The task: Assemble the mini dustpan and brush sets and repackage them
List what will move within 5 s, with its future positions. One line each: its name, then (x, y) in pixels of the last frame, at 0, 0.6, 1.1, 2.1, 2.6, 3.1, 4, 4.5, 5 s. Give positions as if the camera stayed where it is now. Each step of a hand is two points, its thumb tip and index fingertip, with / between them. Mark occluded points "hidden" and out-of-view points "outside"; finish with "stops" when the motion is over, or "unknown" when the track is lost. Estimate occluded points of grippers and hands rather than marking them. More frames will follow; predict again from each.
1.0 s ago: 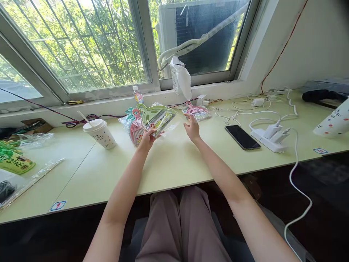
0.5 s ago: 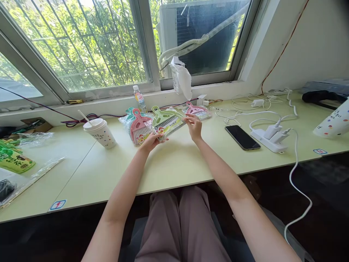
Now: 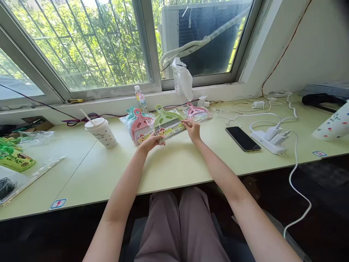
green dustpan and brush set in plastic bag: (169, 124) (172, 125) (172, 122) (171, 125) (179, 124) (173, 127) (164, 126) (161, 124) (162, 122)
left hand: (165, 137)/(163, 132) (165, 129)/(167, 126) (165, 130)/(153, 122) (163, 132)/(158, 127) (167, 136)/(164, 130) (155, 137)/(158, 130) (147, 134)/(152, 128) (150, 133)/(155, 127) (154, 131)/(159, 128)
right hand: (183, 123)/(181, 120) (184, 125)/(183, 124) (185, 124)/(185, 120) (181, 129)/(183, 122) (188, 126)/(192, 119) (184, 129)/(186, 123) (179, 127)/(183, 122) (178, 123)/(181, 119) (191, 125)/(193, 121)

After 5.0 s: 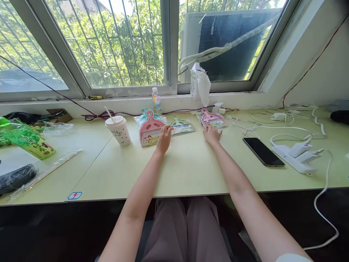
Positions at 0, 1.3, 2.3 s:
pink mini dustpan: (213, 119) (213, 131) (197, 128)
pink mini brush with white bristles: (213, 119) (213, 129) (197, 126)
clear plastic packaging bag: (214, 121) (214, 132) (197, 131)
green printed label card: (217, 124) (215, 137) (200, 134)
left hand: (169, 133)/(174, 130) (173, 135)/(176, 136) (184, 133)/(181, 131)
right hand: (206, 131)/(208, 127) (231, 131)/(231, 127) (213, 124)/(214, 123)

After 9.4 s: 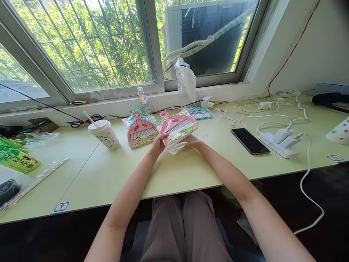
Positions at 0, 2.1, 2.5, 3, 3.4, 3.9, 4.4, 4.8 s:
pink mini dustpan: (178, 127) (179, 127) (167, 121) (167, 122) (169, 122) (170, 124) (170, 125) (170, 127)
pink mini brush with white bristles: (178, 126) (178, 126) (166, 121) (165, 121) (167, 121) (169, 122) (169, 124) (169, 126)
clear plastic packaging bag: (179, 132) (180, 132) (168, 123) (167, 122) (170, 122) (170, 123) stops
green printed label card: (182, 134) (182, 134) (174, 128) (173, 131) (175, 128) (176, 129) stops
left hand: (169, 134)/(170, 132) (169, 134)/(169, 131) (162, 129)/(160, 125) (156, 124)/(160, 122) (157, 124)/(164, 124) (158, 125)/(165, 125) (154, 127)/(160, 126) (147, 124)/(153, 124)
right hand: (175, 137)/(175, 133) (177, 133)/(177, 132) (195, 119)/(195, 118) (178, 126)/(180, 127) (181, 126)/(184, 123) (180, 127)/(186, 122) (179, 127)/(185, 121) (180, 126)/(183, 119)

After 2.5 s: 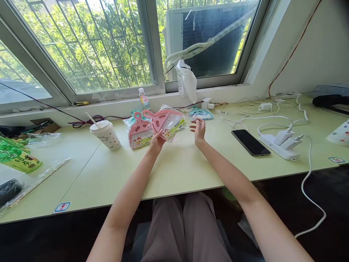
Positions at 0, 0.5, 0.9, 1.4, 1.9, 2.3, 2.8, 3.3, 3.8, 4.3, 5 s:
pink mini dustpan: (168, 122) (168, 123) (170, 123) (171, 124) (171, 126) (171, 128) (176, 130) (178, 132) (180, 133) (179, 133) (191, 121)
pink mini brush with white bristles: (166, 122) (166, 122) (168, 122) (170, 123) (169, 125) (169, 127) (175, 130) (177, 132) (179, 132) (177, 133) (189, 120)
clear plastic packaging bag: (169, 124) (168, 123) (170, 123) (171, 124) (171, 125) (171, 127) (175, 129) (176, 130) (177, 131) (176, 132) (141, 124)
green printed label card: (175, 129) (174, 132) (175, 129) (177, 130) (178, 130) (178, 130) (185, 131) (186, 132) (188, 133) (186, 133) (197, 123)
left hand: (163, 130)/(161, 125) (157, 125)/(161, 123) (158, 125)/(164, 125) (159, 126)/(166, 126) (155, 128)/(161, 126) (148, 124)/(154, 124) (157, 125)/(160, 126) (166, 131)/(164, 132) (167, 132)/(166, 131) (163, 130)/(162, 133) (126, 129)/(135, 130)
right hand: (196, 120)/(195, 119) (179, 127)/(180, 128) (182, 127)/(185, 124) (180, 128)/(187, 123) (179, 128)/(186, 122) (181, 127)/(184, 120) (186, 126)/(187, 119) (185, 127)/(186, 121) (187, 128)/(188, 121) (184, 128)/(187, 121) (200, 120)/(203, 117)

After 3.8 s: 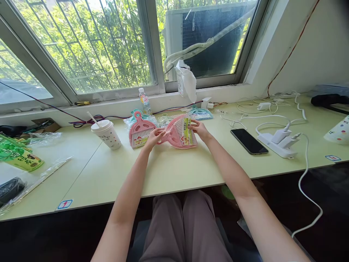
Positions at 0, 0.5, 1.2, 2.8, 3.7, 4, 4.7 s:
pink mini dustpan: (180, 132) (179, 133) (191, 121) (173, 131) (180, 142) (180, 143) (180, 146)
pink mini brush with white bristles: (178, 132) (177, 132) (189, 119) (172, 130) (179, 140) (179, 141) (179, 144)
clear plastic packaging bag: (177, 130) (175, 131) (141, 124) (136, 115) stops
green printed label card: (188, 132) (186, 132) (196, 122) (182, 130) (213, 128) (225, 127) (225, 127)
left hand: (167, 132)/(166, 130) (163, 129)/(162, 132) (127, 129)/(135, 129) (169, 134)/(166, 135) (173, 137)/(172, 138) (172, 135)/(173, 139) (172, 134)/(176, 138)
right hand: (187, 127)/(188, 121) (184, 127)/(187, 121) (199, 119)/(203, 116) (183, 127)/(184, 124) unknown

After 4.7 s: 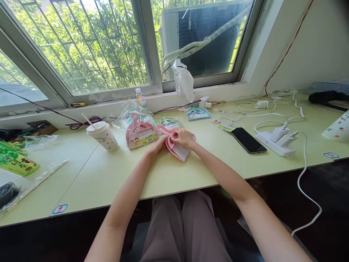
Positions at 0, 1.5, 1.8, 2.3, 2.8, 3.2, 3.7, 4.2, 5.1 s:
pink mini dustpan: (178, 146) hidden (181, 148) (181, 149) (186, 149) (187, 150) (189, 149) stops
pink mini brush with white bristles: (177, 145) (199, 137) (201, 138) (201, 134) (186, 146) stops
right hand: (171, 138)/(173, 138) (195, 133)/(197, 133) (198, 134)/(198, 132) (198, 126)/(200, 125) (181, 143)/(182, 140) (181, 143)/(182, 142) (184, 144)/(183, 143) (182, 144)/(181, 142) (181, 143)/(179, 142)

